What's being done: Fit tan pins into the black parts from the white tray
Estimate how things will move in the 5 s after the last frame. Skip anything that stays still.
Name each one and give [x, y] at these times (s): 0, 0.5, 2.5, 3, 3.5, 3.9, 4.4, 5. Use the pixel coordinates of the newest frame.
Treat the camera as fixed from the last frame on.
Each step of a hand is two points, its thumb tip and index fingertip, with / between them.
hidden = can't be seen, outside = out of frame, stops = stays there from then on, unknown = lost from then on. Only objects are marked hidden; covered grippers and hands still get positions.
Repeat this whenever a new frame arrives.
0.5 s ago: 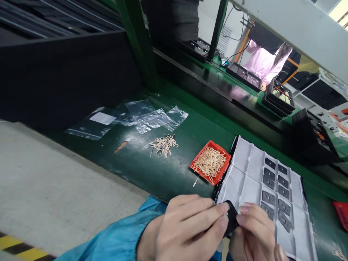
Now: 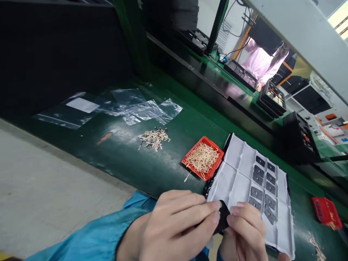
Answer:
black plastic plate with holes: [222, 216] [224, 220] [226, 201] [254, 135] hidden hidden hidden hidden
small black-tipped tan pin: hidden hidden hidden hidden [190, 178] [184, 194] [184, 192] [196, 180]
left hand: [209, 215]/[227, 223] [207, 235]/[219, 224] [217, 200]/[220, 192] [190, 174]/[188, 174] [191, 171]/[187, 182] [189, 191]/[179, 194] [185, 189]/[179, 189] [194, 185]/[196, 175]
right hand: [233, 221]/[238, 224] [234, 224]/[236, 227] [244, 199]/[243, 197] [260, 129]/[262, 129] [228, 207]/[227, 208] [189, 201]/[176, 210] [190, 201]/[174, 207] [193, 194]/[187, 193]

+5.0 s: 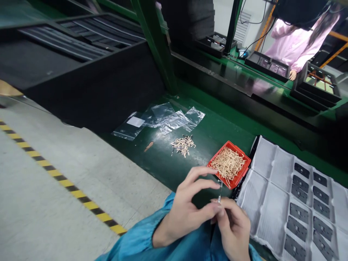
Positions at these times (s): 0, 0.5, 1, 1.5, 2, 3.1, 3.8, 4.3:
black plastic plate with holes: [295, 249] [295, 249] [295, 249] [297, 253] [265, 212] [228, 195] [227, 200] [229, 205]
small black-tipped tan pin: [220, 195] [197, 175] [228, 194] [259, 195] [284, 196] hidden hidden hidden
left hand: [217, 201]/[219, 191] [186, 170]/[192, 172] [220, 185]/[222, 171] [221, 181]/[221, 170] [253, 211]/[250, 198] [239, 200]/[234, 199] [237, 205]/[237, 204] [236, 209]/[242, 210]
right hand: [218, 209]/[211, 208] [233, 189]/[233, 174] [240, 197]/[236, 195] [299, 255]/[316, 239] [267, 214]/[286, 201] [241, 202]/[241, 204] [238, 204]/[238, 206] [239, 208]/[238, 211]

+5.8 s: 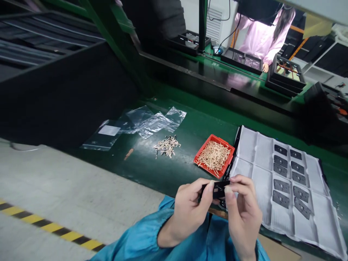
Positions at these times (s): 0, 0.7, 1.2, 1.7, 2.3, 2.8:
black plastic plate with holes: [217, 190] [220, 193] [223, 199] [241, 219] [233, 217] [230, 211]
left hand: [213, 184]/[220, 188] [214, 190]/[223, 189] [218, 192]/[228, 192] [228, 238]/[233, 219] [218, 228]/[227, 216] [223, 216]/[222, 222]
right hand: [228, 191]/[226, 191] [233, 179]/[235, 173] [235, 193]/[250, 183] [250, 222]/[302, 227] [250, 223]/[249, 223] [243, 212]/[273, 224]

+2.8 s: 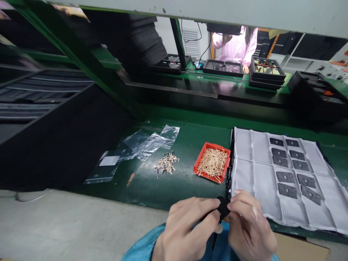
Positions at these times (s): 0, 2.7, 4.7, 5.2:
black plastic plate with holes: [222, 208] [220, 215] [236, 119] [230, 115]
left hand: [215, 213]/[218, 221] [212, 236]/[224, 234] [180, 170]/[180, 167] [161, 166]/[165, 167]
right hand: [238, 207]/[254, 209] [241, 208]/[278, 211] [258, 119]/[260, 122] unknown

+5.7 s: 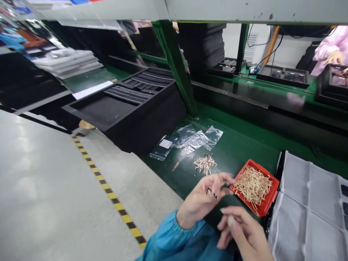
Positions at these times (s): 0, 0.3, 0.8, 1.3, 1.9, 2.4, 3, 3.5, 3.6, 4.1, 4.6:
black plastic plate with holes: outside outside outside outside outside outside outside outside outside [257, 215] [254, 218]
small black-tipped tan pin: [212, 193] [216, 207] [223, 214] [227, 220] [244, 216] [235, 202] hidden hidden hidden [285, 209] hidden
left hand: [218, 194]/[211, 192] [224, 215]/[217, 206] [230, 225]/[221, 214] [230, 225]/[228, 219] [244, 218]/[243, 218] [229, 193]/[229, 192] [240, 200]/[239, 186] [250, 207]/[250, 196] [257, 217]/[256, 204] [258, 206]/[252, 209] [267, 225]/[257, 216]
right hand: [228, 217]/[216, 216] [225, 217]/[217, 227] [230, 227]/[221, 233] [233, 235]/[224, 241] [238, 227]/[232, 227] [256, 212]/[259, 195] outside outside outside [277, 233]/[284, 216] [267, 225]/[263, 224]

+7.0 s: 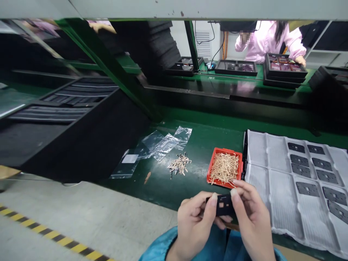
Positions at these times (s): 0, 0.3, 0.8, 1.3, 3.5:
black plastic plate with holes: [224, 205] [226, 207] [232, 211] [243, 224] [268, 114]
left hand: [217, 195]/[224, 204] [218, 196]/[223, 207] [222, 215]/[234, 210] [235, 241]/[240, 228] [172, 185]/[174, 180]
right hand: [236, 193]/[235, 184] [244, 209]/[249, 203] [242, 210]/[245, 192] [255, 224]/[289, 212] [270, 113]/[272, 111]

